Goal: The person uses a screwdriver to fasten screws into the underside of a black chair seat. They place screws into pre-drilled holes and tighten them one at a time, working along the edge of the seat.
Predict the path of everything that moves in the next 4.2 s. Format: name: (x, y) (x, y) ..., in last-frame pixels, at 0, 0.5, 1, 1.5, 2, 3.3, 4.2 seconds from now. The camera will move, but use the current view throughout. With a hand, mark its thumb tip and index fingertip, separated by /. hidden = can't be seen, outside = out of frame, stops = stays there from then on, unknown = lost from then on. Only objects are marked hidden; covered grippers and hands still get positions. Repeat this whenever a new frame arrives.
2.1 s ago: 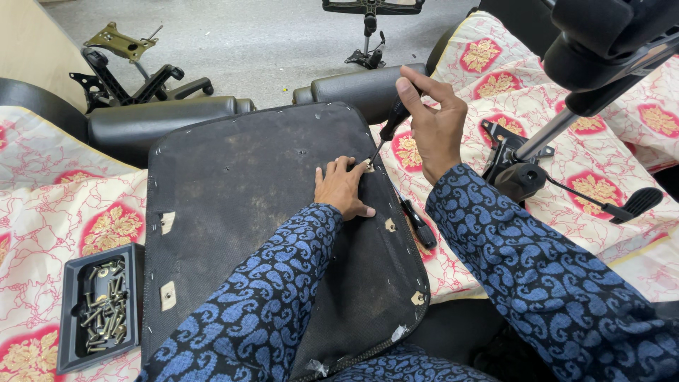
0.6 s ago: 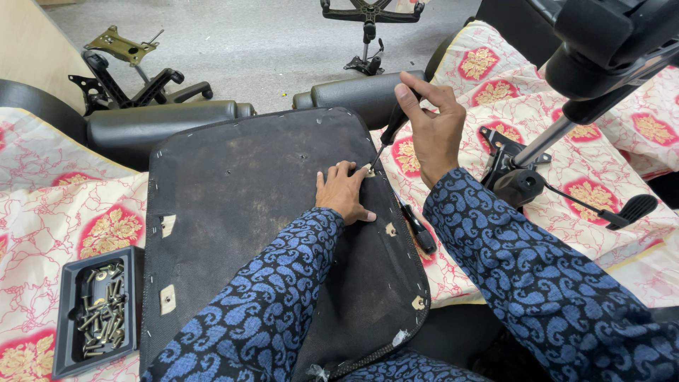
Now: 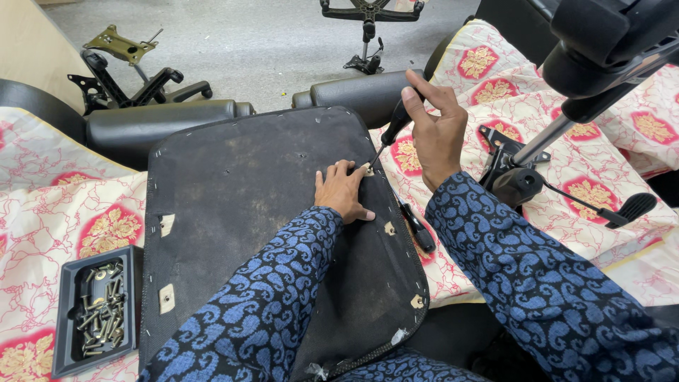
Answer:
right hand: (405, 90)/(407, 69) (404, 89)/(406, 71) (397, 90)/(401, 71) (403, 91)/(407, 72) (400, 90)/(405, 70) (412, 90)/(421, 65) (406, 89)/(410, 77)

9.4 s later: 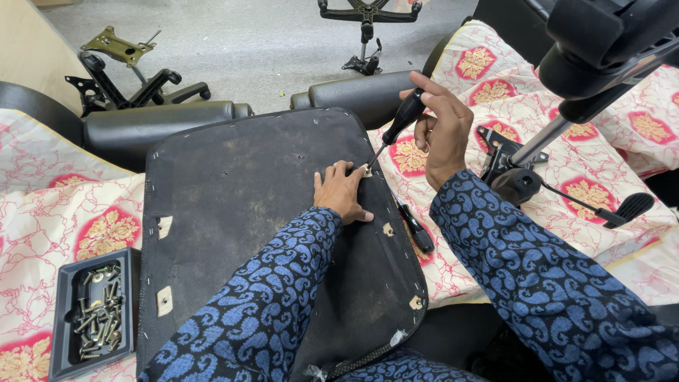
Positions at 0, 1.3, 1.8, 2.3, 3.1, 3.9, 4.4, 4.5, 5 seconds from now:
right hand: (423, 92)/(412, 77) (413, 86)/(415, 76) (404, 89)/(403, 72) (414, 84)/(410, 73) (408, 89)/(409, 71) (417, 90)/(410, 77) (426, 96)/(414, 76) stops

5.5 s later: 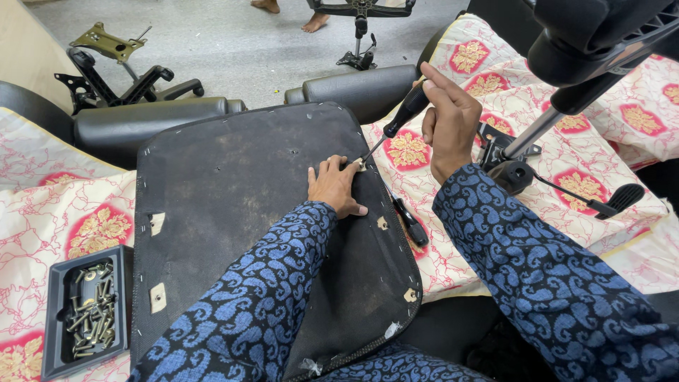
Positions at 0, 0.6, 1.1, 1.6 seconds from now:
black-handled screwdriver: (396, 123) (395, 126) (400, 127) (428, 136)
right hand: (428, 87)/(422, 68) (428, 93)/(423, 69) (433, 100)/(428, 74) (481, 125)/(483, 122)

